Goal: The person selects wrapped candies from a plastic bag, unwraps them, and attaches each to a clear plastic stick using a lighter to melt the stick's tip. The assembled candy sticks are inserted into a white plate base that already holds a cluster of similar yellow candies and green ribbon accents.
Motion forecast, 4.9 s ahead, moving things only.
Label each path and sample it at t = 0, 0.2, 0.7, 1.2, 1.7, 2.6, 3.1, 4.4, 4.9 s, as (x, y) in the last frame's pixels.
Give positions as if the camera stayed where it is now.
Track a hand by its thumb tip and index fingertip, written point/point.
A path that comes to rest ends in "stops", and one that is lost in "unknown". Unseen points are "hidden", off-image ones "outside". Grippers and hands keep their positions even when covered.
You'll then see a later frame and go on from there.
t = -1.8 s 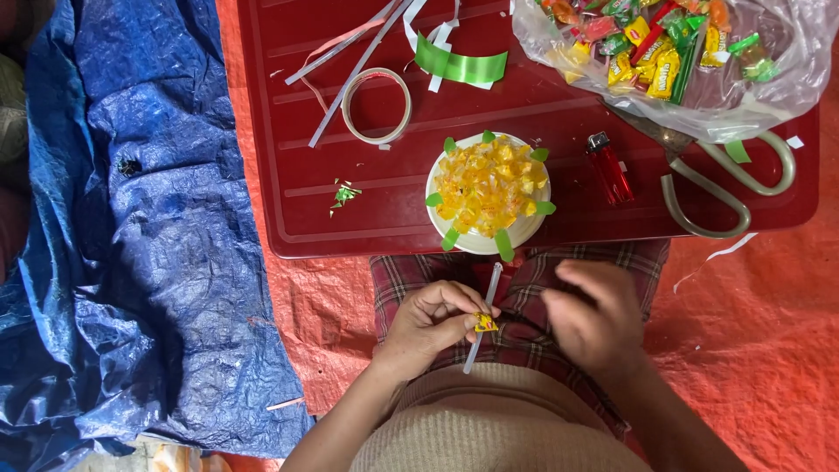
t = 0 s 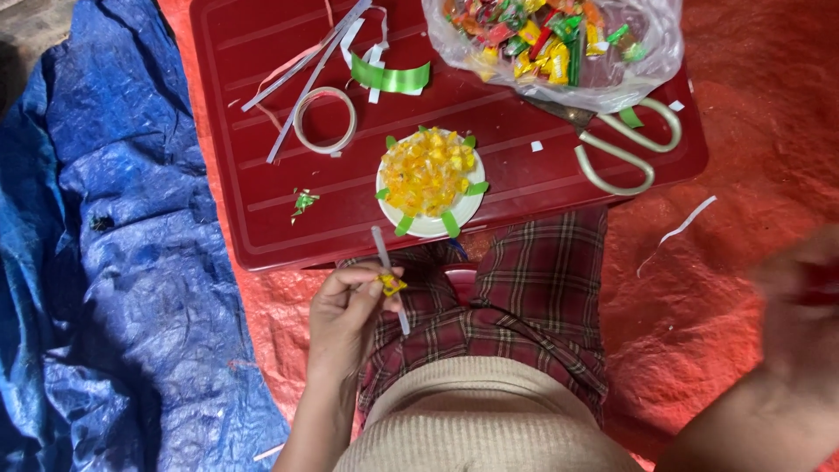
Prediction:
yellow wrapped candy: (391, 285) (410, 277) (419, 284) (445, 309) (450, 308) (448, 303) (472, 277) (431, 251) (426, 248)
translucent glue stick: (391, 281) (406, 276) (414, 282) (438, 291) (450, 282) (449, 274) (471, 277) (579, 284) (498, 301)
red lighter: hidden (532, 257) (462, 271) (478, 263) (492, 268) (487, 267) (520, 172) (482, 171) (482, 171)
left hand: (380, 285)/(382, 281) (400, 280)/(399, 273) (412, 285)/(410, 275) (441, 312)/(440, 300) (442, 306)/(450, 304) (438, 295)/(443, 304) (459, 274)/(461, 260) (422, 254)/(421, 244) (420, 256)/(416, 243)

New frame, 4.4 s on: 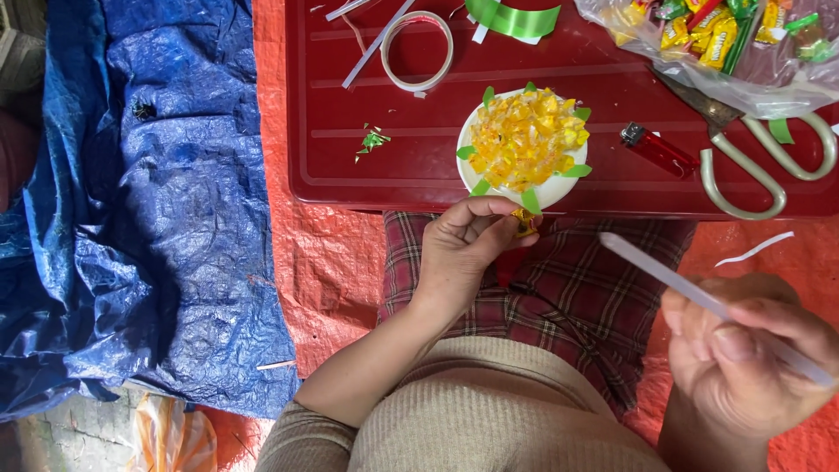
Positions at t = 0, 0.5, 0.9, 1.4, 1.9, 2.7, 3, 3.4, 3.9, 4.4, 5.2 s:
yellow wrapped candy: (524, 222) (523, 217) (529, 218) (535, 216) (540, 228) (541, 234) (540, 227) (544, 231) (538, 236) (539, 241) (547, 243)
translucent glue stick: (711, 304) (607, 300) (593, 302) (580, 300) (637, 276) (639, 297) (591, 312) (639, 294) (635, 273) (628, 277) (714, 242)
left hand: (512, 222)/(515, 211) (512, 224)/(514, 209) (516, 229)/(520, 212) (523, 234)/(528, 209) (526, 237)/(532, 221) (525, 234)/(534, 222) (526, 234)/(535, 223) (533, 239)/(538, 227) (523, 234)/(528, 221) (523, 239)/(530, 223) (533, 241)/(538, 229)
right hand: (722, 335)/(743, 311) (625, 328)/(622, 294) (600, 321)/(604, 293) (559, 299)/(576, 293) (578, 253)/(584, 240) (588, 271)/(591, 253) (558, 273)/(563, 261) (572, 264)/(581, 251) (582, 261)/(581, 246) (585, 271)/(582, 258) (707, 250)/(674, 243)

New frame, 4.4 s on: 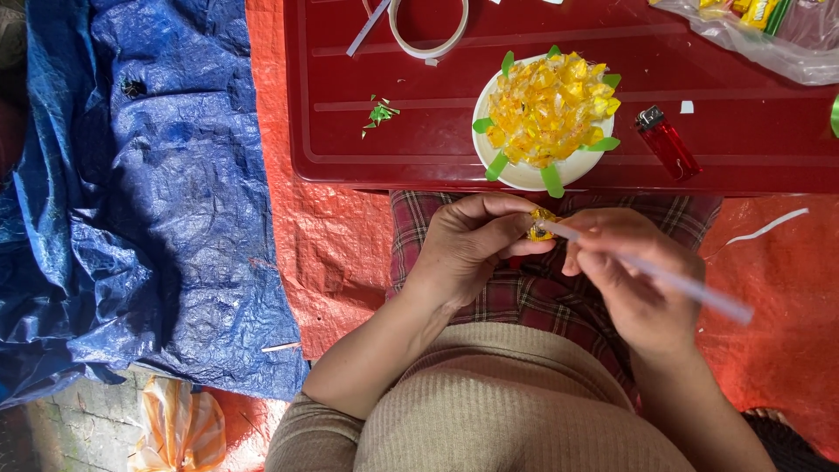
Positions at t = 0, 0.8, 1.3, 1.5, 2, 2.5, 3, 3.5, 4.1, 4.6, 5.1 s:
yellow wrapped candy: (540, 226) (549, 227) (538, 233) (542, 233) (559, 236) (562, 252) (567, 244) (566, 242) (556, 233) (557, 230) (567, 227)
translucent glue stick: (637, 265) (727, 228) (732, 138) (693, 126) (708, 114) stops
left hand: (523, 223)/(531, 206) (534, 225)/(540, 212) (523, 225)/(528, 214) (525, 226)/(529, 214) (545, 231)/(551, 219) (557, 244)/(562, 234) (563, 244)/(566, 236) (555, 245)/(559, 240) (550, 248)/(554, 222) (545, 244)/(539, 210) (545, 242)/(545, 211)
right hand: (589, 257)/(586, 244) (722, 235)/(686, 228) (729, 108)/(729, 94) (705, 119)/(684, 99) (596, 228)/(590, 208) (576, 246)/(579, 239) (586, 233)/(589, 241) (580, 239)/(578, 242) (573, 222)/(588, 237) (568, 241)/(566, 213) (545, 234)/(553, 181)

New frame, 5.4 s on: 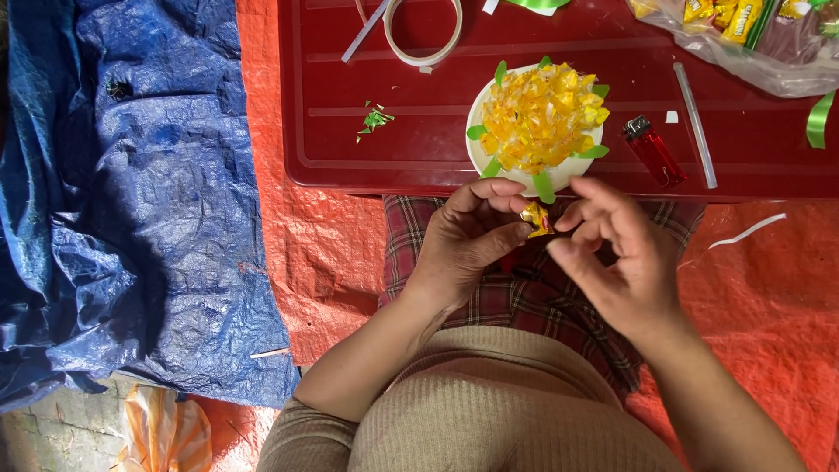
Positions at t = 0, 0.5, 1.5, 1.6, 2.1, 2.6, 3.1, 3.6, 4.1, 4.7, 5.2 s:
yellow wrapped candy: (537, 220) (541, 222) (504, 216) (495, 212) (489, 221) (486, 218) (511, 239) (529, 236) (540, 252) (564, 269) (530, 256)
translucent glue stick: (695, 126) (695, 126) (695, 126) (695, 126) (677, 106) (692, 137) (690, 273) (723, 252) (745, 264) (642, 248) (606, 257)
left hand: (526, 232)/(520, 192) (543, 243)/(540, 200) (497, 222)/(513, 204) (488, 220)/(503, 201) (479, 226)/(498, 210) (477, 219)/(493, 199) (505, 242)/(519, 231) (517, 235)/(530, 218) (532, 256)/(550, 239) (554, 263)/(579, 258) (570, 279)/(580, 265)
right hand: (559, 240)/(575, 183) (556, 238)/(554, 224) (688, 159)/(704, 142) (693, 139)/(715, 118) (658, 118)/(676, 100) (695, 152)/(686, 134) (713, 387)/(644, 273) (716, 279)/(674, 248) (746, 272)/(683, 234) (612, 246)/(624, 243) (578, 262)/(588, 247)

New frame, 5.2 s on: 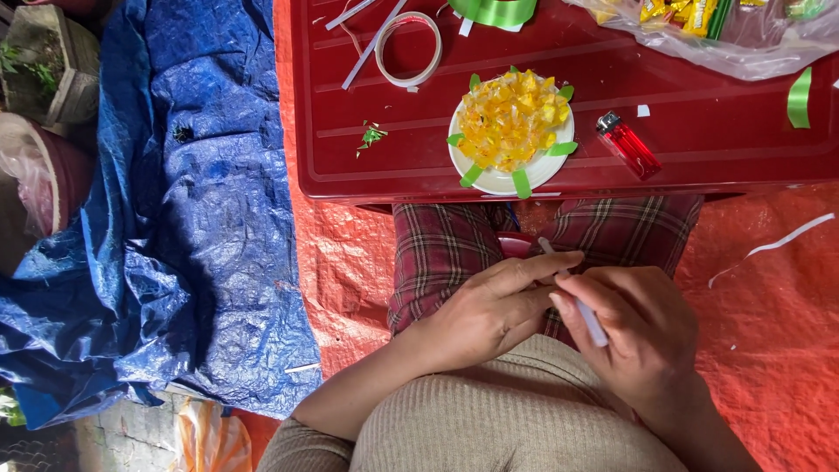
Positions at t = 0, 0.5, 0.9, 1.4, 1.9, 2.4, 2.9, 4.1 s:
yellow wrapped candy: (516, 287) (485, 275) (435, 247) (437, 233) (443, 231) (450, 234) (479, 241) (540, 267)
translucent glue stick: (572, 288) (454, 253) (420, 224) (420, 213) (427, 208) (437, 209) (465, 213) (515, 241)
red lighter: (628, 146) (628, 146) (628, 148) (631, 148) (607, 236) (549, 253) (547, 259) (675, 116)
left hand: (550, 309)/(563, 295) (474, 273)/(485, 259) (433, 255)/(437, 235) (435, 241)/(439, 220) (441, 239)/(445, 217) (448, 244)/(455, 216) (476, 251)/(485, 226) (525, 260)/(546, 252)
right hand: (560, 293)/(565, 278) (629, 164)/(648, 133) (636, 155)/(657, 126) (637, 157)/(655, 130) (633, 217)/(609, 200) (559, 247)/(533, 226) (549, 228)/(538, 273) (657, 128)/(688, 107)

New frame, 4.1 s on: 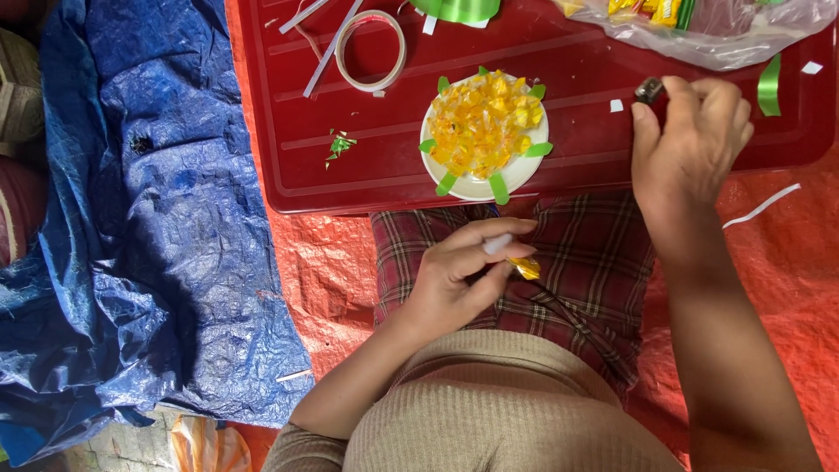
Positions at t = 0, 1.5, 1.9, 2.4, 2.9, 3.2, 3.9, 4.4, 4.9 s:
yellow wrapped candy: (526, 267) (420, 260) (418, 258) (416, 260) (425, 260) (467, 293) (479, 294) (491, 294) (494, 289)
translucent glue stick: (498, 243) (546, 212) (540, 210) (547, 203) (542, 210) (543, 205) (557, 208) (559, 204) (557, 214)
red lighter: (652, 97) (636, 156) stops
left hand: (510, 261)/(531, 251) (407, 259)/(418, 244) (406, 258)/(417, 244) (403, 262)/(415, 246) (415, 261)/(426, 249) (454, 285)/(470, 279) (463, 285)/(484, 281) (474, 284)/(497, 279) (483, 280)/(498, 275)
right hand: (633, 110)/(664, 86) (559, 226)/(558, 211) (549, 223)/(550, 209) (557, 209)/(555, 197) (547, 222)/(549, 210) (538, 220)/(550, 202) (549, 210)/(555, 200) (552, 205)/(559, 196) (549, 211)/(553, 202)

